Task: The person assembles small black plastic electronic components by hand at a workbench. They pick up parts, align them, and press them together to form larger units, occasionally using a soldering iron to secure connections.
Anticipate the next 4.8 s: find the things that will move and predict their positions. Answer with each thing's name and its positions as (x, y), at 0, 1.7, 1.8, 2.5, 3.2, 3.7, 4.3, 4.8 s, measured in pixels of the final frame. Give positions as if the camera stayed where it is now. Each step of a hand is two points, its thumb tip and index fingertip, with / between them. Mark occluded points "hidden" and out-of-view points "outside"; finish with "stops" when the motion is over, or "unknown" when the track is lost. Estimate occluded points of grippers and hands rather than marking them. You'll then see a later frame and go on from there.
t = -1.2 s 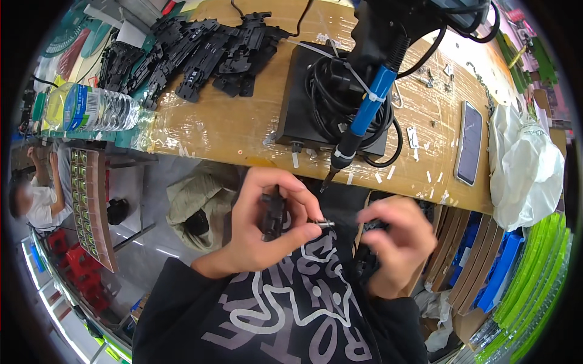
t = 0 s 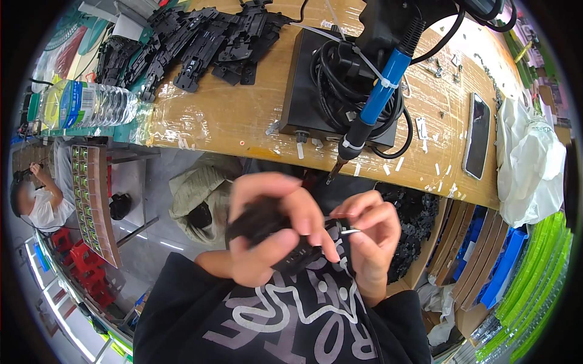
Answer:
black plastic chassis plate: (282, 238) (310, 267) (306, 273) (318, 228) stops
left hand: (294, 236)/(280, 170) (334, 249)/(348, 246) (332, 252)/(347, 251) unknown
right hand: (349, 238)/(359, 228) (356, 251)/(357, 247) (354, 251)/(353, 249) (332, 230)/(334, 215) (333, 228)/(337, 214) (334, 224)/(335, 212) stops

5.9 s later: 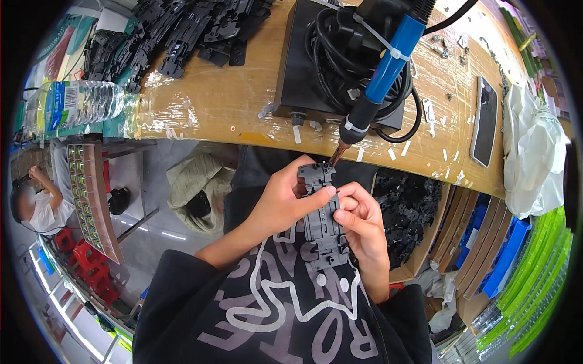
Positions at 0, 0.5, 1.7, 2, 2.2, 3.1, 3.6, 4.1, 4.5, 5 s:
black plastic chassis plate: (322, 217) (321, 215) (382, 205) hidden hidden hidden hidden hidden hidden hidden
black plastic chassis plate: hidden hidden hidden hidden hidden (189, 40) (169, 43) (147, 79) (237, 147) (314, 214)
small silver metal clip: hidden hidden hidden hidden hidden hidden hidden hidden (473, 128) (423, 183)
left hand: (330, 193)/(325, 176) (330, 190)/(323, 173) (261, 152)/(264, 151) (248, 139)/(252, 140) (236, 169)/(239, 166) (183, 66)/(174, 42) (164, 63)/(156, 51) (149, 113)/(139, 76) (218, 183)/(244, 117) (307, 240)/(354, 202)
right hand: (337, 211)/(336, 195) (337, 208)/(335, 194) (392, 203)/(393, 201) (380, 230)/(382, 234) (387, 226)/(389, 228) (488, 49)/(490, 43) (484, 49)/(483, 48) (487, 58)/(484, 51) (477, 132)/(484, 113) (418, 190)/(430, 183)

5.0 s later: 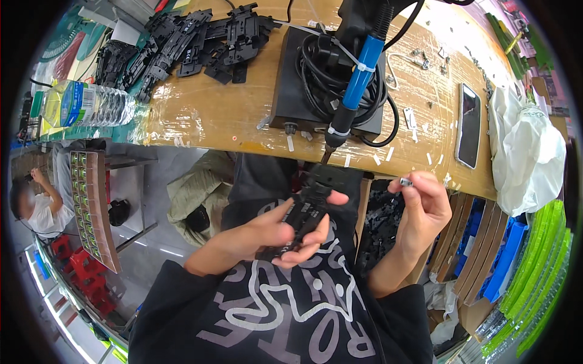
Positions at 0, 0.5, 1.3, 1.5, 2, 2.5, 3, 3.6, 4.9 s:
black plastic chassis plate: (305, 209) (301, 205) (295, 217) (302, 226) (302, 235) (330, 270) (301, 256) (304, 218) (305, 214)
small silver metal clip: (405, 182) (368, 222) (359, 214) (365, 210) (361, 214) hidden hidden hidden hidden
left hand: (298, 228)/(343, 201) (311, 223)/(311, 150) (309, 235)/(311, 187) (321, 245)/(322, 196) (319, 247)/(327, 208) (322, 248)/(340, 217) (318, 228)/(329, 220) (306, 194)/(306, 184) (307, 190)/(308, 177)
right hand: (401, 189)/(411, 181) (356, 234)/(376, 225) (359, 216)/(373, 211) (361, 215)/(376, 208) (360, 216)/(373, 208) (384, 243)/(385, 225) (336, 224)/(339, 210) (314, 226)/(317, 211) (317, 220)/(317, 206)

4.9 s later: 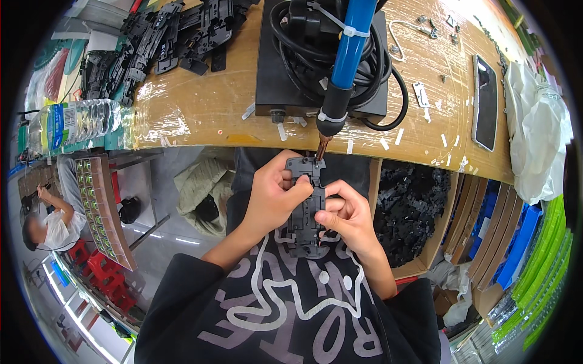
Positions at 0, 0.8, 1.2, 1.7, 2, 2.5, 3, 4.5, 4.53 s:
black plastic chassis plate: hidden hidden hidden hidden hidden hidden (146, 60) (151, 201) (169, 202)
small silver metal clip: hidden hidden hidden hidden hidden hidden hidden (420, 190) (406, 198)
left hand: (307, 180)/(308, 165) (306, 175)/(308, 165) (306, 175)/(307, 164) (306, 183)/(308, 171) (309, 189)/(306, 176) (134, 97)/(124, 87) (138, 88)/(130, 77) (117, 186)/(144, 142) (139, 182)/(170, 145)
right hand: (319, 213)/(320, 196) (318, 210)/(320, 196) (317, 210)/(319, 195) (317, 217)/(321, 202) (328, 214)/(331, 198) (417, 215)/(411, 214) (517, 159)/(520, 150) (423, 195)/(429, 193) (411, 200)/(419, 196)

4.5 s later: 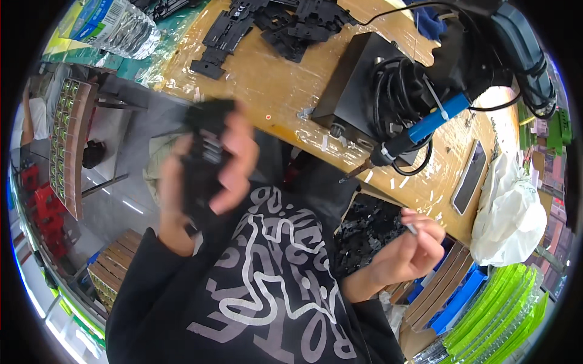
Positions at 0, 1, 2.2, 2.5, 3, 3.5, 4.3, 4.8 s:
black plastic chassis plate: (205, 164) (297, 249) (292, 241) (292, 240) (291, 239) (301, 247) (309, 218) (311, 217)
small silver metal clip: (411, 228) (338, 237) (332, 229) (332, 230) (330, 228) (342, 237) hidden hidden
left hand: (176, 126)/(234, 104) (321, 231)/(328, 238) (313, 228)/(320, 234) (311, 228)/(323, 235) (309, 226)/(322, 232) (323, 232)/(328, 234) (328, 204)/(325, 192) (331, 203)/(329, 190)
right hand: (414, 230)/(421, 229) (340, 241)/(351, 235) (335, 233)/(343, 228) (337, 235)/(344, 229) (335, 233)/(341, 228) (344, 238)/(354, 231) (324, 225)/(327, 210) (327, 224)/(330, 209)

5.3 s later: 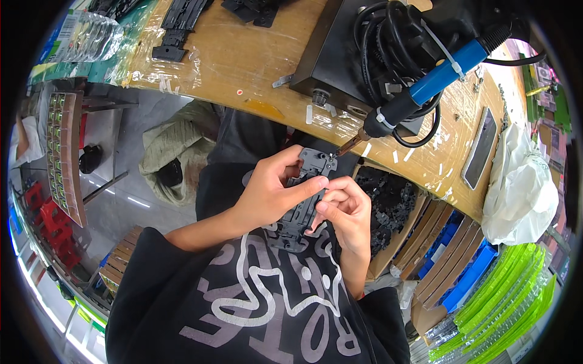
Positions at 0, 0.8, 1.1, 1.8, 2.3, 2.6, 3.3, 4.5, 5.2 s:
black plastic chassis plate: (302, 199) (305, 198) (304, 198) (306, 197) (307, 196) (306, 196) (337, 192) hidden hidden
black plastic chassis plate: (180, 21) (180, 21) (180, 21) (180, 21) (180, 21) (180, 21) (180, 21) (139, 25) (126, 30)
left hand: (323, 184)/(321, 167) (323, 182)/(321, 166) (324, 178)/(317, 167) (326, 179)/(324, 160) (328, 175)/(323, 162) (329, 174)/(324, 160) (267, 162)/(266, 140) (128, 54)/(118, 49) (86, 75)/(96, 71)
right hand: (321, 204)/(324, 187) (322, 203)/(326, 186) (322, 200)/(325, 184) (327, 202)/(330, 185) (327, 199)/(330, 183) (326, 198)/(329, 182) (365, 184)/(366, 178) (350, 224)/(352, 220) (424, 216)/(428, 217)

